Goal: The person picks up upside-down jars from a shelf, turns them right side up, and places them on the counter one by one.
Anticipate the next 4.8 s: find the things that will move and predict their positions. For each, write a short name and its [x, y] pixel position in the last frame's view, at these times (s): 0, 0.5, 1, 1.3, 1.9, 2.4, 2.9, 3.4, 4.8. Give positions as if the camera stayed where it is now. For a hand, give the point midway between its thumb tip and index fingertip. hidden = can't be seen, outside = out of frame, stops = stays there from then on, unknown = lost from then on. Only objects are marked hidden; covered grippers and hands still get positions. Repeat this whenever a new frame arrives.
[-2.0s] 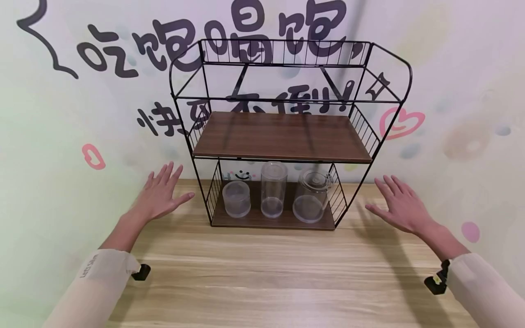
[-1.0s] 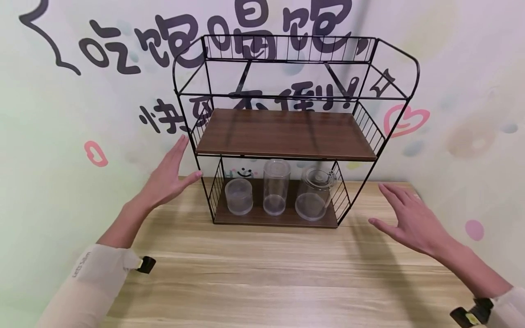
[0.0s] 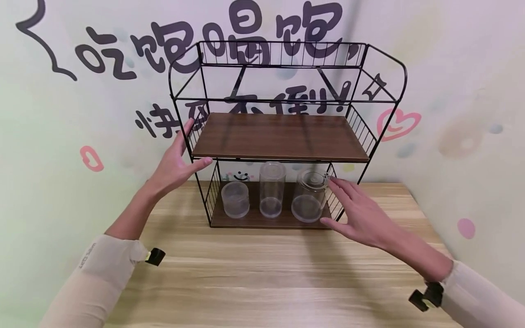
wide clear plastic jar: [310, 195] [310, 195] [310, 194] [309, 195] [312, 200] [314, 207] [313, 211] [307, 211] [282, 211]
left hand: [202, 138] [205, 136] [206, 136] [205, 136] [206, 135] [206, 136] [190, 140] [180, 167] [255, 214]
right hand: [323, 200] [308, 182] [309, 180] [309, 180] [310, 189] [313, 195] [318, 198] [322, 195] [306, 209]

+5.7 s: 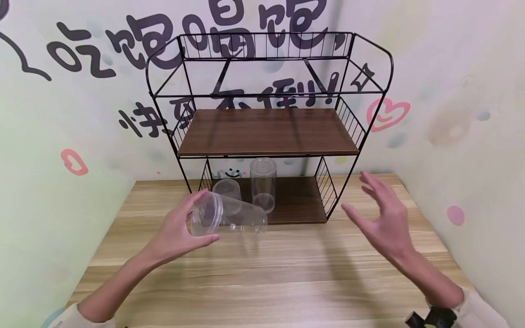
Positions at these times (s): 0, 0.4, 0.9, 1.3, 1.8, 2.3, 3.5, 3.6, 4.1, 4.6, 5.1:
wide clear plastic jar: [229, 215] [207, 227] [189, 229] [181, 230] [177, 230] [171, 229] stops
left hand: [214, 214] [200, 219] [183, 221] [179, 218] [175, 219] [177, 212] [243, 186] [245, 182] [254, 171] [263, 169] [265, 170]
right hand: [350, 189] [365, 158] [351, 139] [347, 134] stops

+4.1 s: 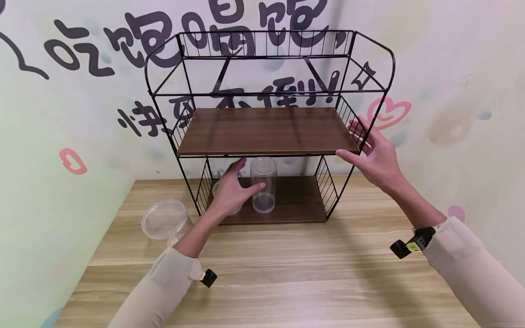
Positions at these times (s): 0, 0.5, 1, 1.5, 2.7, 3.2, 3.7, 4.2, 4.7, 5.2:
tall narrow clear plastic jar: [263, 185] [263, 185] [263, 185] [264, 187] [267, 202] [274, 204] [277, 198] [281, 197] [287, 200] [299, 201]
left hand: [254, 170] [263, 169] [266, 169] [264, 170] [253, 184] [246, 186] [239, 184] [241, 185] [246, 191] [235, 192]
right hand: [344, 134] [345, 134] [346, 134] [345, 134] [358, 154] [335, 194] [321, 205] [316, 206] [323, 205] [338, 199]

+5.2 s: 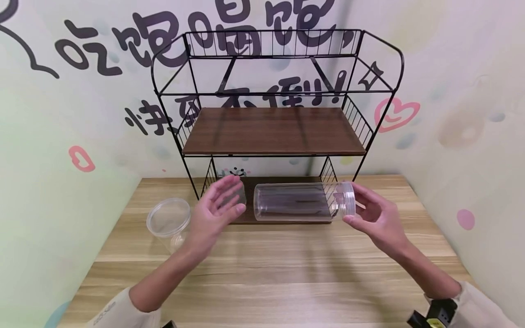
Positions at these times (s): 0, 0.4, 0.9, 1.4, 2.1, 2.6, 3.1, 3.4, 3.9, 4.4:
tall narrow clear plastic jar: [304, 201] [316, 202] [333, 207] [348, 220] [360, 223] stops
left hand: [239, 192] [204, 179] [181, 156] [189, 140] [194, 136] stops
right hand: [343, 201] [355, 196] [359, 198] [362, 202] [364, 211] [363, 211] [357, 205] [334, 206] [286, 209] [264, 199]

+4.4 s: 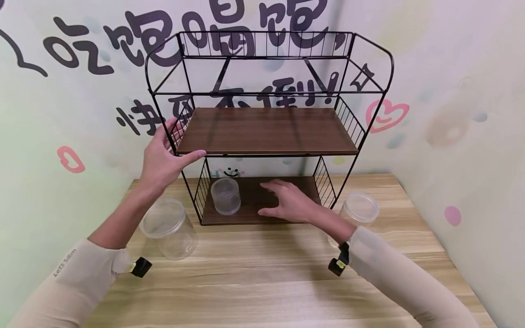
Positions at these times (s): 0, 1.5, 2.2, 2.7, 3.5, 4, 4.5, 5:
short frosted plastic jar: [226, 196] [225, 197] [227, 199] [233, 203] [255, 211] [260, 211] [265, 208] [267, 203]
left hand: [190, 135] [190, 134] [190, 135] [190, 135] [173, 142] [210, 171] [241, 200] [252, 203]
right hand: [259, 199] [221, 190] [223, 190] [230, 196] [255, 206] [266, 208] [277, 204] [282, 199]

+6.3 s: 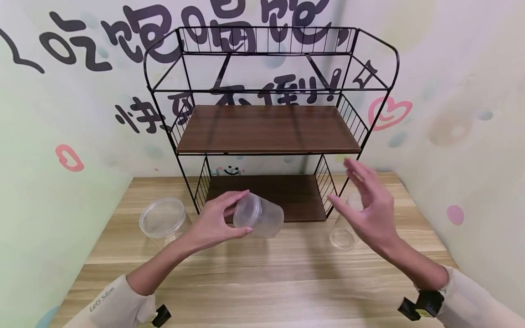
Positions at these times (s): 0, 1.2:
short frosted plastic jar: [258, 216] [252, 236]
left hand: [250, 211] [252, 231]
right hand: [337, 180] [349, 135]

